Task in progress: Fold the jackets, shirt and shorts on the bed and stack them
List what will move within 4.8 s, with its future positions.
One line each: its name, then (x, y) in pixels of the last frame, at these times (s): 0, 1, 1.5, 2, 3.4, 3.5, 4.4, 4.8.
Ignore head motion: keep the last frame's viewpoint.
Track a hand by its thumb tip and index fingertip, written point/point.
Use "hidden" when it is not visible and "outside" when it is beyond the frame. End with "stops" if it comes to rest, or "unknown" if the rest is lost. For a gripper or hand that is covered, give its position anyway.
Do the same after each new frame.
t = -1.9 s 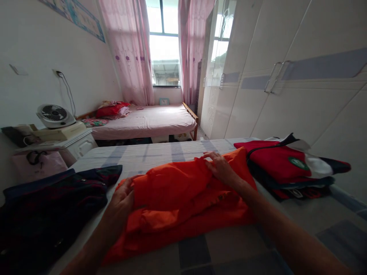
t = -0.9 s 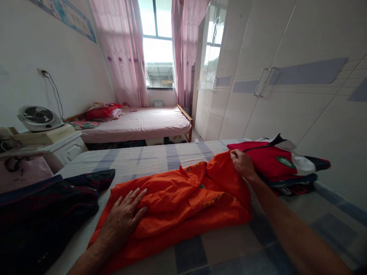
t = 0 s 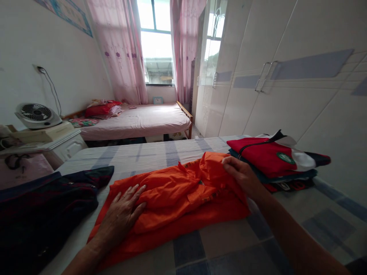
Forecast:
orange hooded jacket: (178, 200) (181, 197) (167, 190) (135, 211) (170, 207) (169, 207) (165, 206) (168, 216)
left hand: (143, 203)/(145, 186) (178, 214)/(174, 194) (172, 208)/(176, 192) unknown
right hand: (223, 166)/(221, 168) (225, 181)/(222, 186) (169, 170)/(172, 169) (135, 167)/(139, 156) (192, 174)/(189, 174) (189, 163)/(187, 154) (166, 160)/(165, 164) (164, 169)/(159, 158)

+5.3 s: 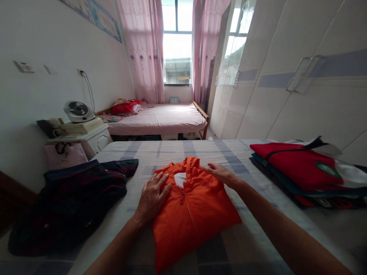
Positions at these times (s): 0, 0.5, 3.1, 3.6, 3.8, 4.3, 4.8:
orange hooded jacket: (190, 208) (190, 209) (314, 163) stops
dark navy shirt with red and green pattern: (72, 205) (72, 205) (72, 205) (72, 205) (72, 205) (90, 196) (114, 181)
right hand: (202, 167)/(204, 167) (202, 185)/(196, 183) (219, 206)/(212, 204) (219, 205)/(213, 206) (219, 206)/(213, 207) stops

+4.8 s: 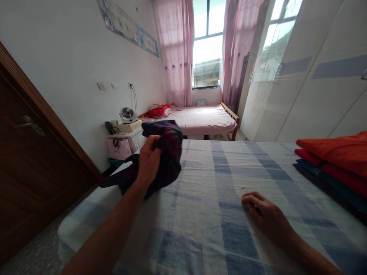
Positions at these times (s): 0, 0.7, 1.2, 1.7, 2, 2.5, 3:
dark navy shirt with red and green pattern: (161, 162) (199, 191) (204, 190) (214, 181) (218, 186) (208, 177) hidden
left hand: (160, 144)/(163, 141) (159, 208)/(154, 182) (130, 190)/(135, 180) (159, 137)/(157, 137) (171, 184)/(169, 167) (149, 167)/(155, 164) unknown
right hand: (248, 204)/(244, 207) (267, 196)/(262, 190) (300, 186)/(293, 180) (314, 151)/(307, 145) (282, 203)/(276, 188) (295, 204)/(286, 196) unknown

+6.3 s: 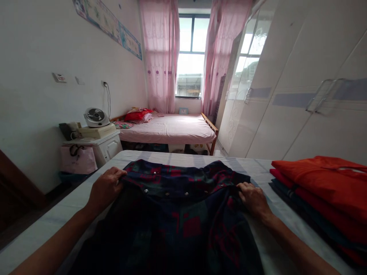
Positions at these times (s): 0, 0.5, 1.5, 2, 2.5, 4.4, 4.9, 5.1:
dark navy shirt with red and green pattern: (181, 218) (181, 226) (175, 208) (196, 127) (184, 191) (178, 241) (187, 232) (189, 221)
right hand: (241, 190)/(237, 186) (280, 217)/(274, 213) (264, 152)/(259, 156) (302, 103)/(299, 101) (275, 208)/(267, 201) (263, 256)/(254, 240) (251, 189)/(247, 184) (232, 181)/(229, 174)

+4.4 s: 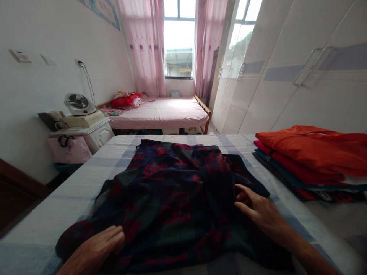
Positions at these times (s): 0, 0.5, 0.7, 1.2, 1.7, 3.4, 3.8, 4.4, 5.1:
dark navy shirt with red and green pattern: (175, 202) (182, 196) (184, 189) (179, 178) (176, 181) (172, 196) (173, 198) (175, 190) (179, 190)
left hand: (111, 255)/(125, 242) (142, 164)/(140, 160) (152, 151)/(145, 144) (143, 131)/(142, 131) (159, 162)/(161, 152) (52, 271)/(78, 242) (87, 224)/(95, 207) (134, 172)/(136, 165) (125, 167)/(121, 164)
right hand: (239, 201)/(234, 192) (236, 158)/(232, 154) (220, 153)/(218, 148) (213, 138)/(210, 138) (201, 150)/(205, 149) unknown

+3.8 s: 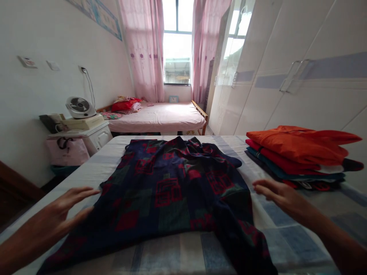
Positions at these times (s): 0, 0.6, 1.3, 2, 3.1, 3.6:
dark navy shirt with red and green pattern: (171, 191) (173, 187) (177, 185) (171, 193) (178, 184) (175, 187)
left hand: (93, 209)/(99, 196) (134, 169)/(136, 162) (127, 163)/(123, 161) (123, 156)/(119, 154) (210, 164)/(211, 158) (129, 225)/(134, 212)
right hand: (256, 189)/(251, 189) (223, 154)/(225, 155) (219, 145)/(220, 145) (238, 211)/(230, 194) (244, 182)/(237, 175) (240, 235)/(234, 220)

